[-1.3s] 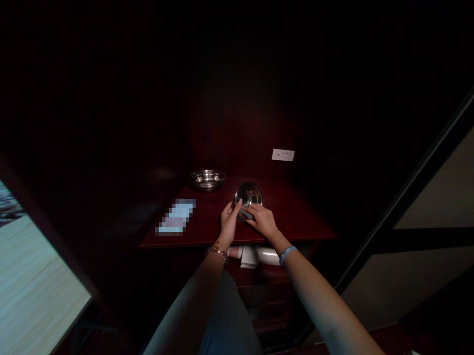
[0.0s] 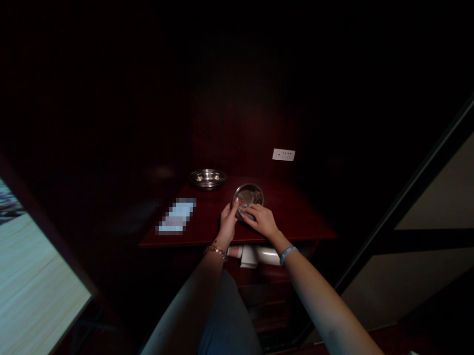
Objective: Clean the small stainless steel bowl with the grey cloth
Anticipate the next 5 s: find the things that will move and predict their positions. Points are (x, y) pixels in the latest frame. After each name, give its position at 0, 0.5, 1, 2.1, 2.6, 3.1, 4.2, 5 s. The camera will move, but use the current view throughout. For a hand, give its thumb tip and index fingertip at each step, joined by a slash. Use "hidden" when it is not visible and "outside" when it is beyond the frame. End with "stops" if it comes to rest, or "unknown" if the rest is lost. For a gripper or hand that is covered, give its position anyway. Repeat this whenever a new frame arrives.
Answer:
small stainless steel bowl: (249, 200) (251, 199) (251, 200) (258, 208) (257, 206) (255, 202) (253, 203) (257, 208)
grey cloth: (247, 213) (253, 205) (250, 210) (256, 207) (259, 206) (254, 210) (254, 209) (260, 205)
left hand: (239, 202)/(242, 202) (242, 202)/(242, 199) (243, 204)/(240, 198) (252, 208)/(251, 207) (252, 208)/(249, 204) (246, 206)/(243, 200) (248, 207)/(245, 203) (252, 209)/(252, 207)
right hand: (243, 218)/(241, 212) (253, 209)/(251, 202) (248, 212)/(246, 209) (252, 210)/(250, 208) (260, 204)/(260, 202) (250, 211)/(250, 209) (254, 209)/(255, 207) (260, 204)/(260, 199)

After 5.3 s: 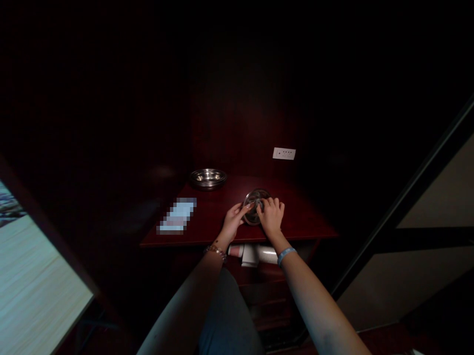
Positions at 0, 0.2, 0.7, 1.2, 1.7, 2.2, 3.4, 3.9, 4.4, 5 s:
grey cloth: (260, 205) (259, 208) (252, 213) (253, 210) (258, 203) (252, 211) (258, 202) stops
right hand: (260, 205)/(262, 202) (258, 207)/(260, 205) (247, 214)/(246, 210) (251, 211)/(245, 201) (260, 206)/(258, 199) (250, 213)/(246, 208) (260, 205)/(258, 198) (262, 205)/(263, 199) (260, 205)/(260, 199) (258, 206)/(256, 198)

